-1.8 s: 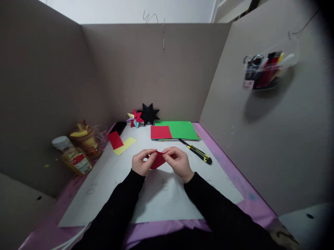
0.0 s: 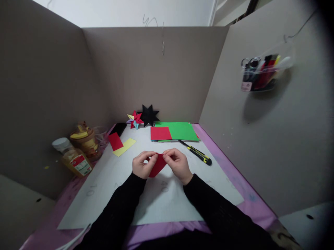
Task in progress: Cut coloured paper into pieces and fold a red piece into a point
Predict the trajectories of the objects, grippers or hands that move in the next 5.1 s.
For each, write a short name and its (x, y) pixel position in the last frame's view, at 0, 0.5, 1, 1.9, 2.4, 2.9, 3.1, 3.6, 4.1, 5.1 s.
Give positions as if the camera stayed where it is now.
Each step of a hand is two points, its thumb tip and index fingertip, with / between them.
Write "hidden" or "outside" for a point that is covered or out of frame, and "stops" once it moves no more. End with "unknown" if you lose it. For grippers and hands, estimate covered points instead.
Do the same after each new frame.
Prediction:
red paper square: (157, 164) (157, 164) (157, 165) (158, 167) (156, 162) (161, 157) (161, 158) (160, 162) (148, 151) (157, 157)
left hand: (156, 156)/(157, 155) (156, 155)/(157, 155) (156, 156)/(158, 154) (157, 157)/(159, 158) (151, 151)/(151, 152) (159, 157)/(161, 156) (157, 156)/(159, 157) (158, 157)/(159, 159) (135, 146)/(135, 146) (148, 153)/(148, 155)
right hand: (165, 156)/(166, 158) (164, 156)/(166, 158) (165, 156)/(166, 158) (163, 158)/(162, 156) (166, 152)/(166, 153) (166, 158)/(163, 159) (165, 157)/(163, 159) (164, 159)/(161, 161) (173, 148)/(172, 151) (167, 153)/(165, 155)

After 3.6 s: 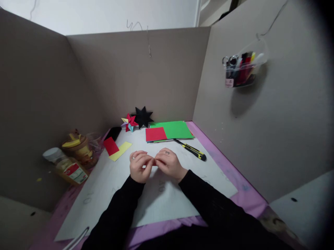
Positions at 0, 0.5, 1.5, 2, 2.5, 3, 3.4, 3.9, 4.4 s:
red paper square: (154, 163) (142, 154) (151, 159) (150, 157) (151, 158) (161, 149) (154, 157) (153, 159) (140, 150)
left hand: (152, 159)/(153, 160) (129, 149)/(130, 149) (142, 155)/(143, 158) (138, 153)/(139, 155) (149, 158)/(151, 159) (134, 151)/(135, 152) (147, 156)/(148, 157) (147, 156)/(147, 159) (132, 152)/(132, 154)
right hand: (157, 159)/(155, 162) (167, 149)/(166, 151) (161, 153)/(160, 156) (159, 152)/(158, 147) (155, 159)/(153, 159) (168, 147)/(167, 149) (160, 153)/(158, 152) (159, 155)/(157, 157) (176, 142)/(174, 144)

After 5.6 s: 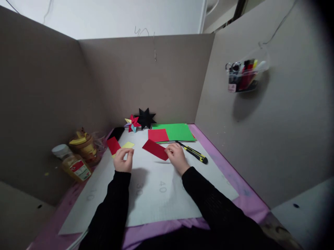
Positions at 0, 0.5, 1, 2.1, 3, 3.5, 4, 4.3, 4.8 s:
red paper square: (157, 150) (152, 158) (150, 156) (151, 157) (152, 160) (153, 160) (147, 157) stops
left hand: (135, 151)/(136, 152) (151, 159)/(152, 149) (152, 158)/(148, 147) (153, 157)/(146, 145) (153, 159)/(151, 148) (146, 161)/(139, 147) (140, 156)/(139, 148) (141, 166)/(148, 163) (141, 170)/(149, 167)
right hand: (165, 150)/(165, 153) (155, 159)/(157, 162) (150, 169)/(155, 150) (153, 160)/(153, 152) (156, 159)/(158, 149) (161, 156)/(159, 151) (157, 163)/(151, 164) (159, 162)/(153, 162) (158, 164)/(153, 165)

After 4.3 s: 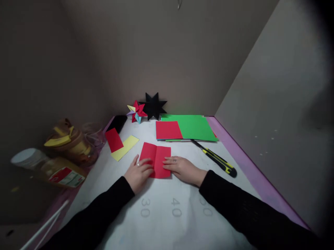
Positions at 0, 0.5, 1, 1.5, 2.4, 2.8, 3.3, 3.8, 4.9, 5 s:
red paper square: (155, 160) (155, 162) (156, 168) (156, 168) (155, 166) (156, 167) stops
left hand: (147, 173)/(155, 170) (147, 179)/(156, 176) (148, 192)/(157, 185) (149, 201)/(160, 188) (163, 192)/(164, 174) (163, 192)/(164, 175) (161, 192)/(164, 176) (162, 192)/(163, 175) (151, 187)/(164, 175) (152, 187)/(164, 175)
right hand: (170, 170)/(162, 169) (169, 174)/(162, 174) (169, 182)/(166, 185) (164, 167)/(165, 172) (164, 164)/(165, 168) (164, 164)/(164, 168) (164, 164)/(164, 167) (164, 164)/(165, 167) (165, 188)/(158, 187) (165, 187)/(158, 186)

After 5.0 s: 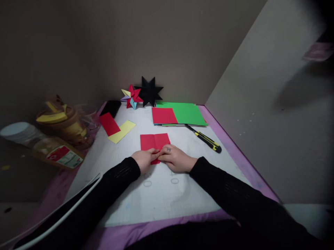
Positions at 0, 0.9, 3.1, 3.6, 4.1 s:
right hand: (164, 161)/(158, 161) (169, 161)/(159, 159) (161, 146)/(162, 145) stops

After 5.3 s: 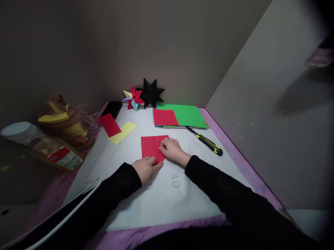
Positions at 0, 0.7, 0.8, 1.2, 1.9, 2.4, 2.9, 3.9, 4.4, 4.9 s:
left hand: (151, 173)/(163, 163) (152, 174)/(163, 163) (151, 175)/(163, 164) (149, 170)/(160, 156) (152, 163)/(158, 156) (151, 162)/(159, 156) (151, 164)/(161, 158) (150, 172)/(163, 166) (146, 164)/(159, 161) (140, 154)/(150, 152)
right hand: (161, 147)/(162, 149) (161, 147)/(162, 148) (161, 147)/(162, 148) (161, 146)/(162, 147) (167, 167)/(161, 166) (171, 157)/(166, 158) (179, 147)/(173, 144) (171, 159)/(163, 159) (181, 149)/(171, 145) (171, 162)/(161, 160)

